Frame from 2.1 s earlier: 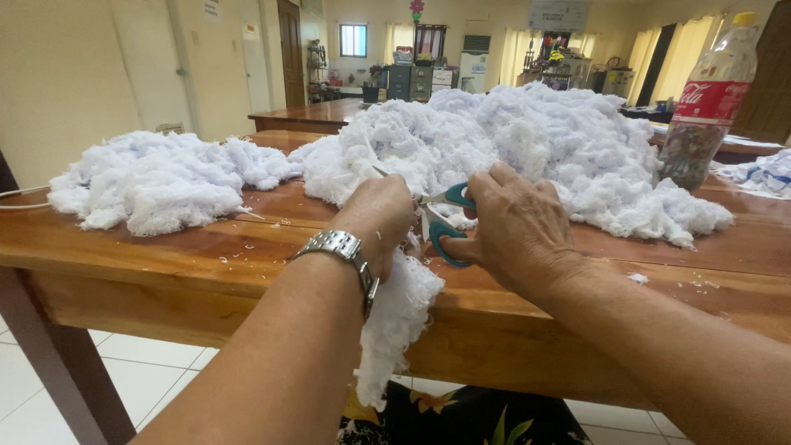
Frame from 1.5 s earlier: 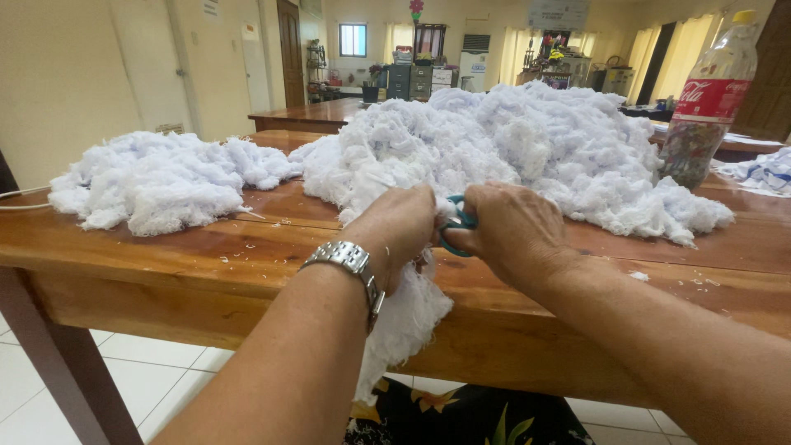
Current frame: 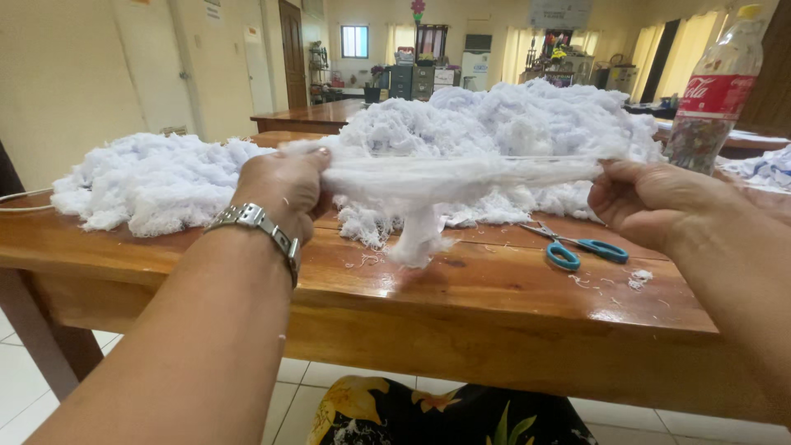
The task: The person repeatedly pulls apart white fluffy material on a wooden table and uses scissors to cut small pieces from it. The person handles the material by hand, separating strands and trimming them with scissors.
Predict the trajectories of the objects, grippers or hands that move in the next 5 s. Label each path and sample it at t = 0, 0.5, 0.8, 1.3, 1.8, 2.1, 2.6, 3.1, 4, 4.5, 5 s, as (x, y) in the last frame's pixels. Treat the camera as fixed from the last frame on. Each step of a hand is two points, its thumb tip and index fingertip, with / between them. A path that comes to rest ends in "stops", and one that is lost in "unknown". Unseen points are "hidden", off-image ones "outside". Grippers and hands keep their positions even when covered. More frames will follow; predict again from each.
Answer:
handful of white fluffy fiber: (433, 185) (446, 230) (462, 244) (512, 229) (478, 254) (462, 233) (474, 250) (459, 227) (456, 230) (486, 237) (463, 231)
left hand: (329, 154)/(330, 158) (414, 208)/(394, 184) (447, 234)/(434, 242) (355, 200)/(362, 201) (478, 239)/(446, 233) (393, 198)/(397, 210) (430, 188)/(401, 188) (373, 202)/(375, 203) (381, 186)/(380, 196) (448, 198)/(418, 202) (397, 195)/(381, 198)
right hand: (605, 153)/(600, 154) (456, 238)/(458, 225) (473, 232)/(459, 237) (539, 212)/(516, 201) (500, 212)/(488, 214) (517, 206)/(508, 207) (517, 205)/(504, 209) (541, 199)/(527, 198) (540, 198)/(527, 195) (525, 197)/(506, 197) (536, 194)/(516, 197)

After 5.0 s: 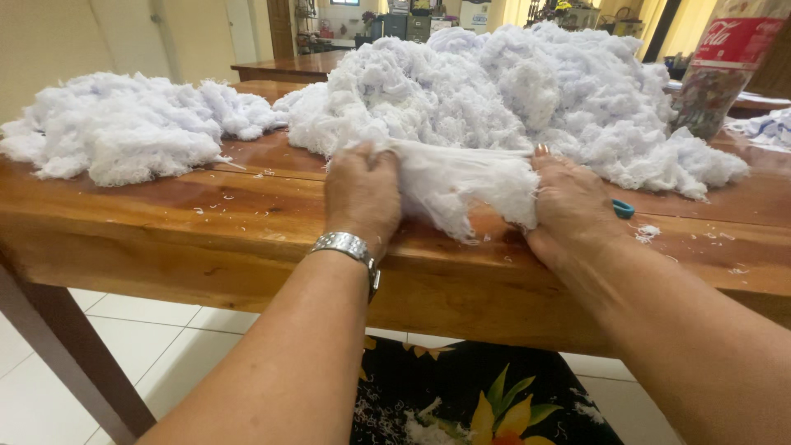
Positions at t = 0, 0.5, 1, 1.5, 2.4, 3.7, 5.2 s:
handful of white fluffy fiber: (462, 185) (481, 185) (455, 189) (406, 177) (490, 177) (429, 186) (467, 170)
left hand: (392, 145)/(374, 149) (449, 157)/(435, 133) (460, 155)/(447, 177) (320, 120)/(344, 147) (331, 137)/(340, 150) (396, 136)/(384, 145) (381, 135)/(380, 143)
right hand: (543, 145)/(521, 148) (534, 128)/(502, 144) (470, 181)/(463, 186) (573, 158)/(563, 160) (560, 157)/(557, 147) (472, 147)/(470, 168) (517, 165)/(503, 158)

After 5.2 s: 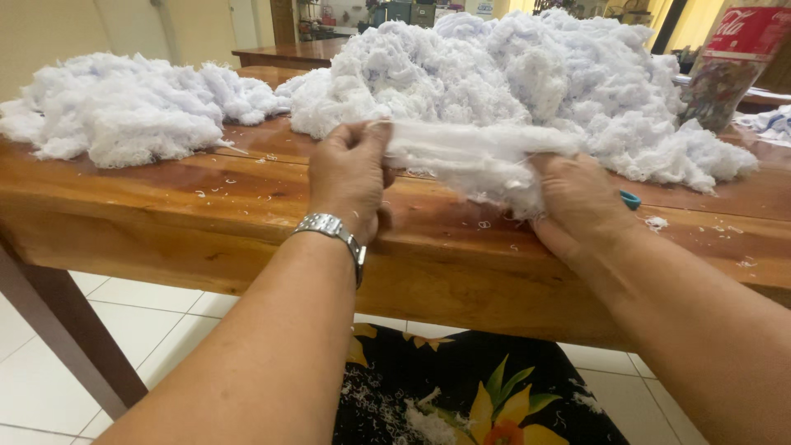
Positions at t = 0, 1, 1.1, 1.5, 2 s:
handful of white fluffy fiber: (472, 158) (453, 160) (457, 164) (450, 184) (469, 163)
left hand: (385, 122)/(385, 130) (333, 115)/(336, 115) (339, 126)/(332, 120) (440, 153)/(434, 142) (360, 117)/(366, 130)
right hand: (524, 154)/(509, 147) (547, 142)/(527, 134) (569, 141)/(548, 132) (454, 177)/(446, 155) (550, 141)/(531, 131)

